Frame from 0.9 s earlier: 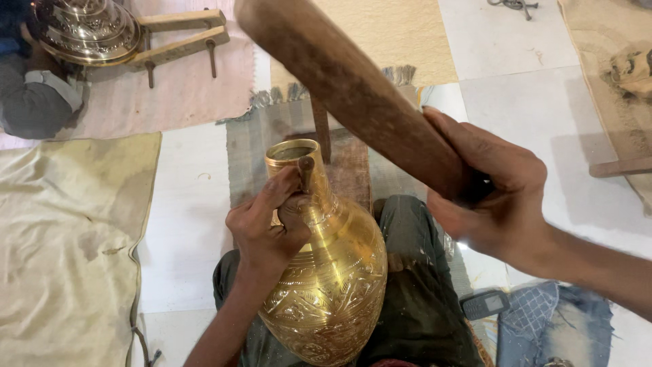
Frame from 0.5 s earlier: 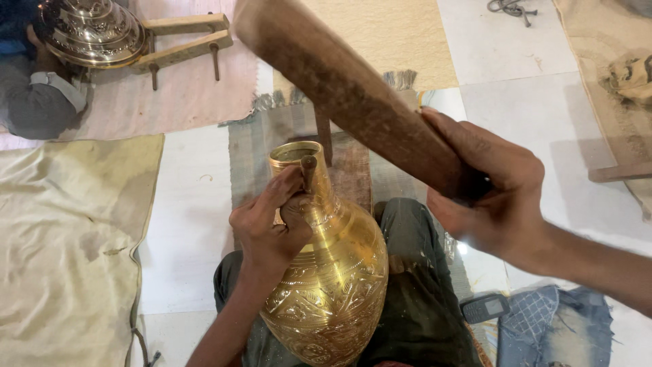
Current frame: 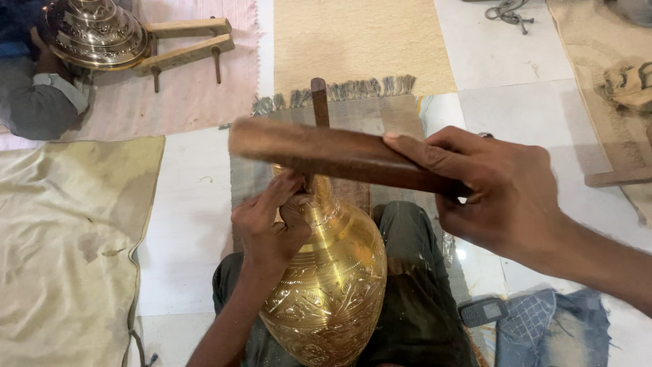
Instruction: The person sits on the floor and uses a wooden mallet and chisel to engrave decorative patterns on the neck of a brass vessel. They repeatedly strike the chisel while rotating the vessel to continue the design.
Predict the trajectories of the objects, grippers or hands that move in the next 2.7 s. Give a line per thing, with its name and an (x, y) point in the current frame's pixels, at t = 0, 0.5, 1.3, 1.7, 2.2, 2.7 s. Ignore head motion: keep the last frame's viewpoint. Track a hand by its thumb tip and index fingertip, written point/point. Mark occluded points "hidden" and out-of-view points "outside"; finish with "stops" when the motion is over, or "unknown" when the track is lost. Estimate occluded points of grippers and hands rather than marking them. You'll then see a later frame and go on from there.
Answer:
dark wooden mallet stick: (351, 158) (349, 145) (364, 92) (373, 141) (468, 282) (378, 147)
small metal chisel: (308, 183) (309, 175) (310, 169) (289, 181) (290, 177) (307, 174)
left hand: (289, 204)/(292, 169) (288, 199)/(294, 164) (293, 191)/(292, 164) (291, 180)/(288, 171) (299, 184)/(294, 167) (300, 191)/(300, 161)
right hand: (428, 188)/(404, 139) (435, 176)/(409, 131) (430, 168)/(394, 134) (441, 192)/(432, 138) (450, 310)/(459, 302) (438, 223)/(436, 182)

